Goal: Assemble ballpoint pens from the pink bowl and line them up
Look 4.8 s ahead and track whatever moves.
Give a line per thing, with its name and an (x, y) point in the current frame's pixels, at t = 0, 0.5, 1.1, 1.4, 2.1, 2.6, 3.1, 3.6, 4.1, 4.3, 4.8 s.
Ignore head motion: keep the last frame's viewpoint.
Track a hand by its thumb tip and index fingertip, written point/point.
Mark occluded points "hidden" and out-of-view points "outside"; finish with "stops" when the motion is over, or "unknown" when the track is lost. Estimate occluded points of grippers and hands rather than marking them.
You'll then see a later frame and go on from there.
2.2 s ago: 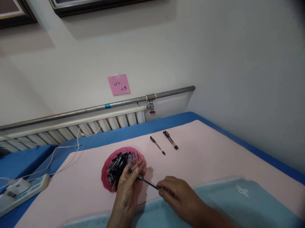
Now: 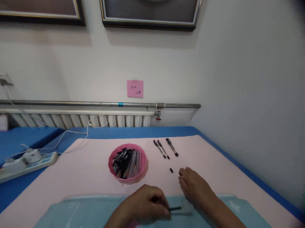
thin black ink refill: (175, 208) (147, 163) (132, 156) (143, 165) (159, 162) (155, 152) (152, 165) (175, 152) (172, 155) (171, 155) (159, 161)
clear pen barrel: hidden hidden hidden hidden hidden (137, 154) (143, 163) (172, 153) (168, 156) (168, 156) (158, 164)
left hand: (170, 216)/(170, 212) (145, 164)/(145, 166) (132, 157)/(132, 157) (142, 163)/(141, 167) (136, 164)/(136, 162) (138, 157)/(138, 158) (145, 160)/(147, 159) (149, 165)/(153, 165) (153, 168)/(156, 168) (153, 169)/(157, 170) (154, 170)/(157, 174)
right hand: (183, 177)/(180, 180) (167, 167)/(165, 171) (162, 166)/(160, 170) (156, 160)/(155, 164) (164, 152)/(163, 156) (163, 163)/(156, 152) (160, 164)/(156, 162) (170, 152)/(167, 155) (168, 154)/(167, 155) (167, 155)/(166, 157) (159, 162)/(158, 166)

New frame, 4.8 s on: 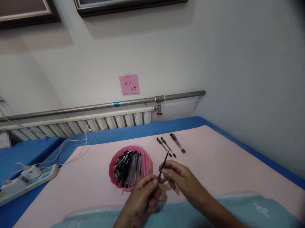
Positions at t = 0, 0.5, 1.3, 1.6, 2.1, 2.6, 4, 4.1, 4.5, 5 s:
thin black ink refill: (163, 165) (141, 172) (137, 167) (137, 168) (138, 168) stops
clear pen barrel: (162, 170) (143, 179) (143, 169) (143, 170) (143, 170) (144, 170) (144, 171) stops
small black pen end plug: (166, 171) (166, 171) (157, 176) (158, 176) (158, 176) (158, 175) (158, 179) (159, 178) (159, 179) (158, 181)
left hand: (158, 178)/(162, 181) (143, 169)/(144, 166) (138, 166)/(135, 163) (139, 166)/(136, 163) (139, 167)/(136, 164) (140, 167)/(138, 164) (141, 168)/(138, 165) (141, 167)/(138, 165) (141, 167)/(139, 165) (141, 167)/(140, 166)
right hand: (162, 169)/(162, 173) (167, 169)/(164, 171) (158, 178)/(157, 178) (158, 178)/(157, 179) (159, 178)/(156, 181) (158, 177)/(157, 180) (158, 180)/(158, 183) (159, 180)/(158, 185) (158, 180)/(159, 184) (156, 181)/(159, 189)

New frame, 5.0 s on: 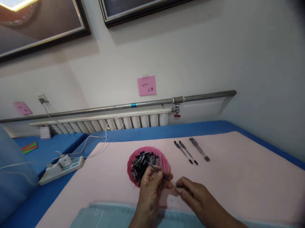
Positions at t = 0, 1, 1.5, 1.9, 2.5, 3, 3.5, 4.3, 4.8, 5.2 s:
thin black ink refill: (160, 173) (178, 168) (178, 167) (177, 168) (175, 170) (175, 170) (176, 169) (176, 168) (165, 179) (164, 179)
clear pen barrel: (165, 177) (179, 175) (180, 175) (178, 175) (177, 178) (177, 177) (178, 177) (178, 177) (170, 187) (169, 188)
small black pen end plug: (180, 187) (183, 193) (183, 194) (182, 194) (181, 196) (182, 195) (182, 194) (183, 194) (182, 211) (182, 212)
left hand: (162, 171)/(160, 169) (127, 160)/(127, 159) (126, 164)/(128, 162) (129, 168)/(134, 162) (130, 166)/(134, 164) (127, 159)/(129, 159) (126, 156)/(128, 156) (135, 168)/(138, 168) (150, 156)/(147, 160) (152, 157)/(149, 161)
right hand: (177, 187)/(181, 197) (180, 183)/(183, 185) (178, 182)/(183, 185) (177, 183)/(181, 185) (178, 186)/(182, 187) (179, 185)/(182, 187) (177, 183)/(181, 185) (178, 184)/(182, 186) (172, 197)/(175, 201) (173, 198)/(174, 203)

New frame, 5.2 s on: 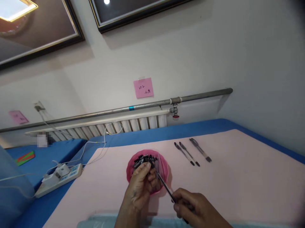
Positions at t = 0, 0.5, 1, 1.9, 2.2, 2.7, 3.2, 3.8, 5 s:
clear pen barrel: (171, 194) (171, 195) (173, 197) (171, 202) (172, 201) (172, 201) (174, 197) (175, 198) (174, 201)
black rubber pen grip: (152, 165) (157, 167) (162, 176) (161, 190) (161, 188) (162, 186) (164, 183) (165, 183) (164, 185)
small silver pen tip cone: hidden hidden hidden (152, 174) (155, 175) (157, 177) (157, 173) (161, 177) (160, 179)
left hand: (151, 162)/(148, 166) (157, 166)/(154, 169) (160, 168)/(159, 175) (153, 170)/(153, 164) (155, 172)/(155, 163) (156, 171)/(155, 163) (159, 172)/(157, 163) (160, 174)/(161, 176) (162, 176)/(162, 178)
right hand: (175, 205)/(177, 210) (176, 204)/(176, 207) (175, 203)/(175, 207) (178, 215)/(182, 221) (177, 212)/(182, 220) (177, 211)/(182, 220) (178, 208)/(178, 212) (179, 208)/(178, 213) (179, 209)/(180, 218)

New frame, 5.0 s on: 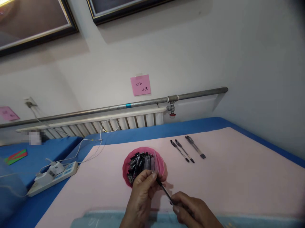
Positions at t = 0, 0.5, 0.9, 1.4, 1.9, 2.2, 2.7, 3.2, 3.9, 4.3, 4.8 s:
clear pen barrel: (169, 196) (168, 195) (169, 200) (176, 189) (181, 185) (184, 185) (181, 186) (171, 196) (198, 160) (209, 150) (202, 150)
small black pen end plug: hidden hidden hidden (189, 213) (194, 208) (195, 206) (195, 209) (201, 194) (207, 179) (208, 168) (208, 158)
black rubber pen grip: (159, 182) (159, 179) (160, 184) (165, 170) (170, 166) (171, 164) (170, 168) (160, 182) hidden hidden hidden
small silver pen tip cone: (155, 175) (155, 173) (154, 175) (162, 163) (166, 159) (168, 157) (166, 161) (156, 176) hidden hidden hidden
clear pen cap with black clip: hidden hidden hidden hidden hidden (138, 154) (148, 165) (151, 168) (190, 143) (200, 141) (194, 141)
left hand: (158, 172)/(158, 175) (155, 171)/(159, 172) (157, 175)/(156, 176) (135, 163)/(137, 161) (141, 160)/(142, 159) (140, 153)/(139, 156) (148, 165)/(148, 158) (150, 167)/(150, 161) (161, 171)/(161, 164) (166, 174)/(165, 169) (149, 166)/(149, 163)

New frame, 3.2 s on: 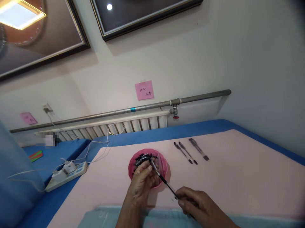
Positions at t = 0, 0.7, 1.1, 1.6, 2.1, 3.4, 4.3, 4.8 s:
clear pen barrel: (173, 191) (200, 161) (211, 152) (205, 152) (201, 151) stops
small black pen end plug: (202, 192) (209, 178) (210, 169) (212, 160) (208, 159) stops
clear pen cap with black clip: (154, 166) (192, 144) (203, 142) (197, 143) (193, 142) stops
thin black ink refill: hidden hidden hidden hidden hidden (139, 157) (131, 160) (132, 160)
left hand: (154, 165)/(154, 161) (164, 170)/(164, 164) (168, 172)/(168, 169) (152, 164)/(152, 162) (136, 164)/(137, 164) (140, 161)/(144, 162) (132, 158)/(134, 160) (133, 157)/(134, 158)
right hand: (178, 199)/(178, 204) (201, 165)/(198, 166) (212, 155)/(212, 152) (208, 151)/(207, 148) (186, 172)/(182, 170) (160, 167)/(157, 168) (160, 173)/(153, 170) (160, 172)/(153, 171)

